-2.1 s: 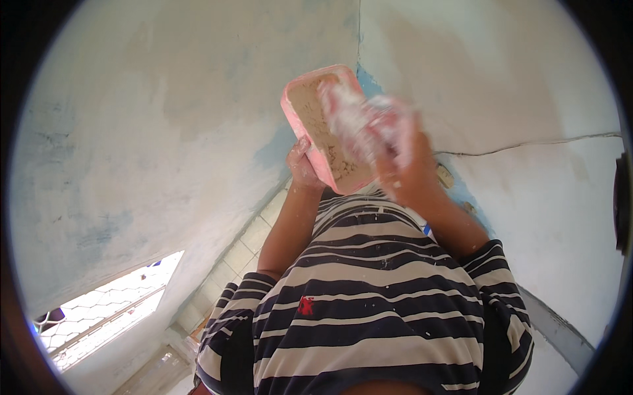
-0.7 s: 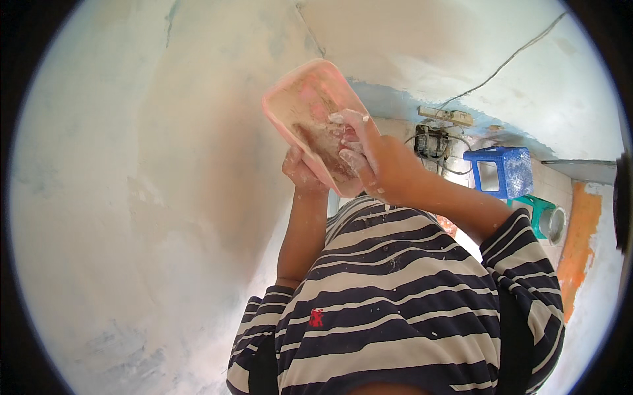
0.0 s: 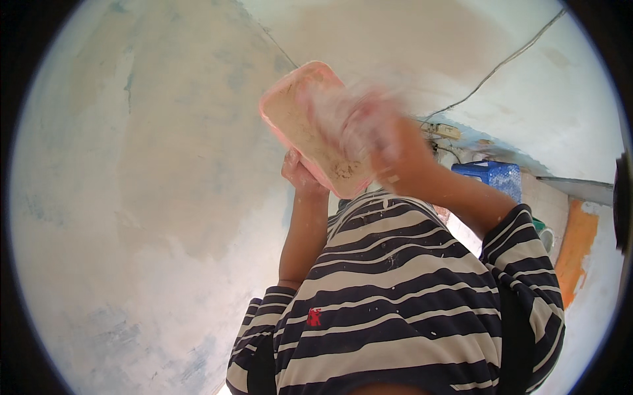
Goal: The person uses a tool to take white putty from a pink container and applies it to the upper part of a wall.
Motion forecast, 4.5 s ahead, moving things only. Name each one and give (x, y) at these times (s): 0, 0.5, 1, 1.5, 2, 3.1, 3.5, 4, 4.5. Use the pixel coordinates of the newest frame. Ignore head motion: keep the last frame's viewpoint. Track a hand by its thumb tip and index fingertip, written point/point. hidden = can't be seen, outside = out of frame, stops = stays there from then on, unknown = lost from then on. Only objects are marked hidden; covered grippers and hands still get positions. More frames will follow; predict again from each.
pink plastic putty container: (315, 128) (348, 123) (359, 127) (365, 129) (370, 137) (382, 151) (382, 147) (394, 140) (413, 129)
red putty scraper: (348, 118) (391, 100) (403, 96) (411, 110) (396, 138) (429, 135) (419, 145) (455, 132) (494, 108)
left hand: (292, 156)/(308, 120) (329, 150)/(338, 112) (343, 156)/(347, 118) (348, 157)/(349, 119) (357, 160)/(356, 125) (363, 165)/(365, 133) (370, 167)/(369, 135) (380, 156)/(377, 126) (395, 144)/(394, 115)
right hand: (359, 142)/(352, 103) (400, 128)/(391, 95) (410, 119)/(397, 82) (422, 129)/(412, 87) (424, 144)/(417, 113) (441, 146)/(432, 115) (443, 156)/(436, 132) (472, 139)/(468, 115) (504, 135)/(503, 107)

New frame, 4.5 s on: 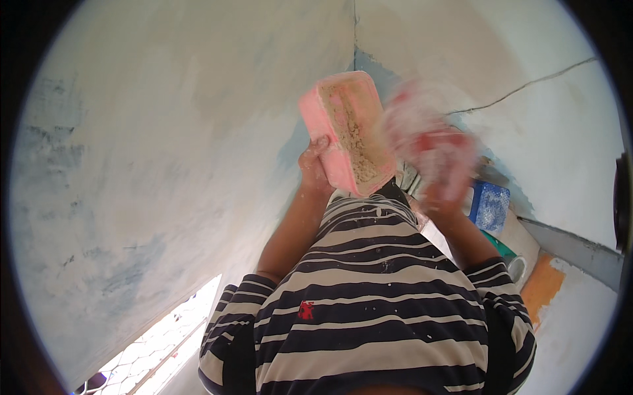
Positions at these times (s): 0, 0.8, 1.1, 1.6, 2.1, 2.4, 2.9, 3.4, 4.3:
pink plastic putty container: (348, 133) (331, 152) (330, 151) (343, 160) (380, 165) (400, 180) (390, 176) (363, 168) (327, 161)
red putty scraper: (420, 130) (374, 156) (353, 163) (389, 160) (401, 181) (422, 192) (414, 185) (381, 174) (356, 166)
left hand: (323, 142)/(338, 118) (308, 154)/(327, 135) (307, 155)/(327, 136) (317, 162)/(336, 142) (361, 169)/(375, 149) (382, 185)/(393, 163) (370, 181)/(384, 157) (340, 176)/(357, 151) (299, 170)/(322, 145)
right hand: (425, 157)/(429, 131) (376, 183)/(391, 152) (369, 184)/(383, 152) (388, 189)/(397, 161) (421, 203)/(428, 177) (436, 211)/(442, 186) (428, 205)/(433, 180) (402, 187)/(407, 173) (365, 194)/(376, 172)

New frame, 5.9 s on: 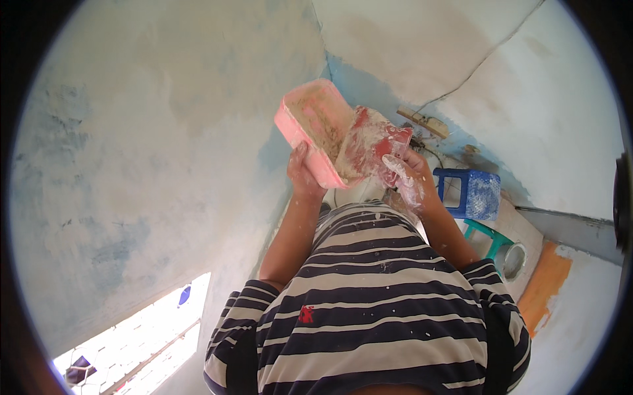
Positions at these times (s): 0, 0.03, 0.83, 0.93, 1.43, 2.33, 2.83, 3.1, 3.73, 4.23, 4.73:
pink plastic putty container: (318, 131) (317, 132) (328, 130) (329, 128) (351, 145) (339, 218) (329, 274) (315, 279) (321, 293) (317, 295) (313, 293)
red putty scraper: (374, 146) (374, 146) (381, 148) (381, 146) (416, 138) (432, 121) (465, 83) (456, 62) (440, 42) (397, 138) (349, 160)
left hand: (300, 144)/(314, 123) (300, 145)/(313, 124) (321, 141)/(320, 121) (324, 141)/(319, 119) (329, 150)/(339, 133) (332, 247)/(319, 220) (325, 299)/(315, 274) (313, 306)/(302, 278) (331, 303)/(313, 286) (330, 305)/(311, 289) (325, 308)/(306, 292)
right hand: (386, 159)/(381, 147) (387, 160)/(382, 146) (397, 150)/(386, 134) (399, 150)/(390, 136) (431, 145)/(428, 128) (440, 136)/(439, 119) (468, 98)/(465, 84) (467, 74)/(463, 57) (407, 73)/(415, 49) (363, 165)/(366, 136) (345, 181)/(342, 174)

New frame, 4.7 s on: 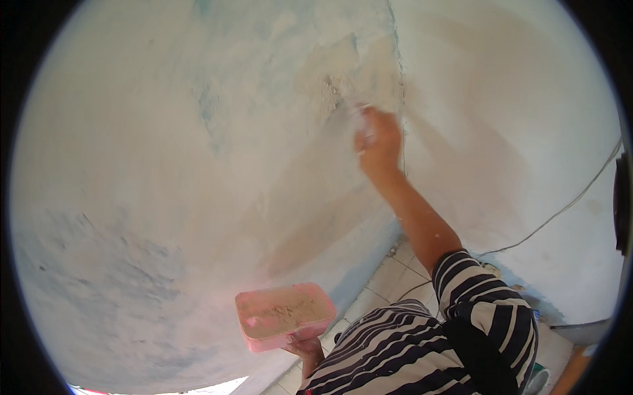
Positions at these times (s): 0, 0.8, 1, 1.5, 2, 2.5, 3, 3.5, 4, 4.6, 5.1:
pink plastic putty container: (285, 316) (289, 307) (287, 308) (281, 307) (280, 311) (277, 311) (276, 311) (274, 308) (265, 284) (287, 313) (296, 318)
red putty scraper: (357, 114) (354, 108) (290, 178) (334, 146) (284, 171) (316, 142) (352, 80) (310, 122) (346, 194) (374, 101) (352, 69)
left hand: (286, 335)/(279, 316) (283, 331)/(275, 314) (280, 331)/(271, 314) (276, 333)/(264, 316) (275, 337)/(262, 319) (276, 333)/(255, 320) (277, 337)/(254, 322) (273, 331)/(259, 314) (252, 330)/(251, 299) (276, 337)/(273, 316) (287, 342)/(284, 321)
right hand: (354, 139)/(350, 120) (341, 141)/(333, 122) (313, 186)/(294, 175) (337, 157)/(332, 133) (311, 174)/(295, 152) (322, 143)/(312, 121) (334, 111)/(332, 92) (333, 123)/(328, 109) (367, 194)/(365, 170) (384, 99)/(382, 88) (350, 85)/(352, 75)

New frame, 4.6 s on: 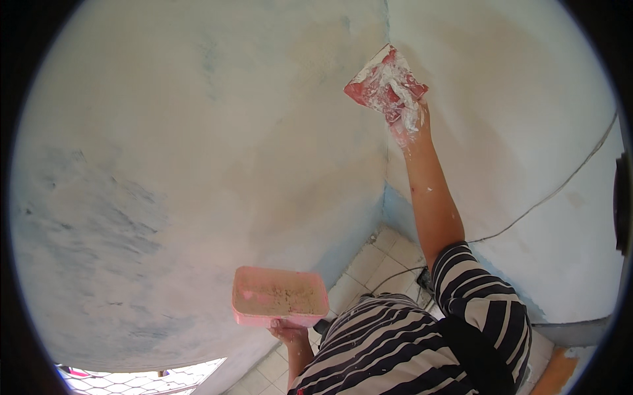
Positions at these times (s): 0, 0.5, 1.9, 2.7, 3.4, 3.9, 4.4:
pink plastic putty container: (280, 296) (288, 301) (283, 307) (278, 308) (281, 305) (279, 312) (282, 310)
red putty scraper: (385, 84) (363, 46) (268, 204) (278, 201) (308, 126) (268, 216) (321, 184)
left hand: (271, 322)/(266, 299) (281, 326)/(276, 303) (276, 329)/(271, 308) (272, 332)/(268, 311) (276, 330)/(273, 309) (275, 336)/(272, 315) (279, 337)/(277, 317)
right hand: (397, 84)/(396, 71) (359, 62)/(362, 52) (308, 186)/(295, 176) (311, 197)/(296, 182) (317, 159)/(310, 146) (302, 199)/(288, 188) (318, 183)/(312, 169)

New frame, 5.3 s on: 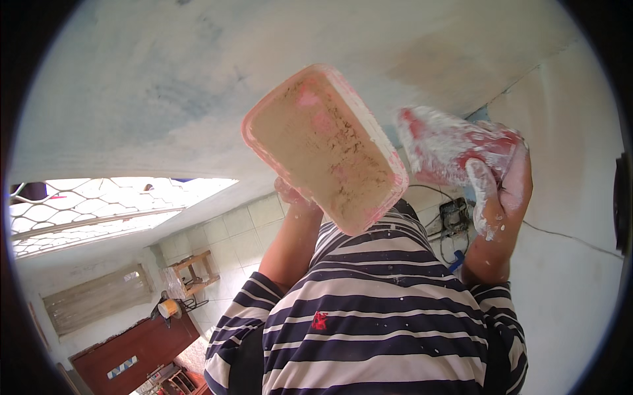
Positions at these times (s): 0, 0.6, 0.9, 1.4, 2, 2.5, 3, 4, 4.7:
pink plastic putty container: (324, 148) (286, 180) (291, 179) (308, 167) (373, 147) (417, 133) (401, 133) (392, 131) (393, 127)
red putty scraper: (453, 146) (314, 204) (310, 221) (340, 229) (403, 204) (487, 151) (552, 47) (545, 60) (502, 24)
left hand: (298, 175)/(314, 126) (261, 209)/(284, 143) (266, 201)/(286, 146) (280, 180)/(303, 142) (352, 161)/(364, 122) (396, 132)/(403, 115) (381, 140)/(379, 118) (375, 140)/(373, 117) (378, 137)/(375, 114)
right hand: (471, 162)/(485, 119) (340, 218)/(310, 185) (327, 222)/(296, 192) (343, 214)/(334, 179) (429, 191)/(415, 166) (502, 154)/(504, 125) (546, 57)/(554, 46) (526, 53)/(534, 35) (502, 47)/(510, 25)

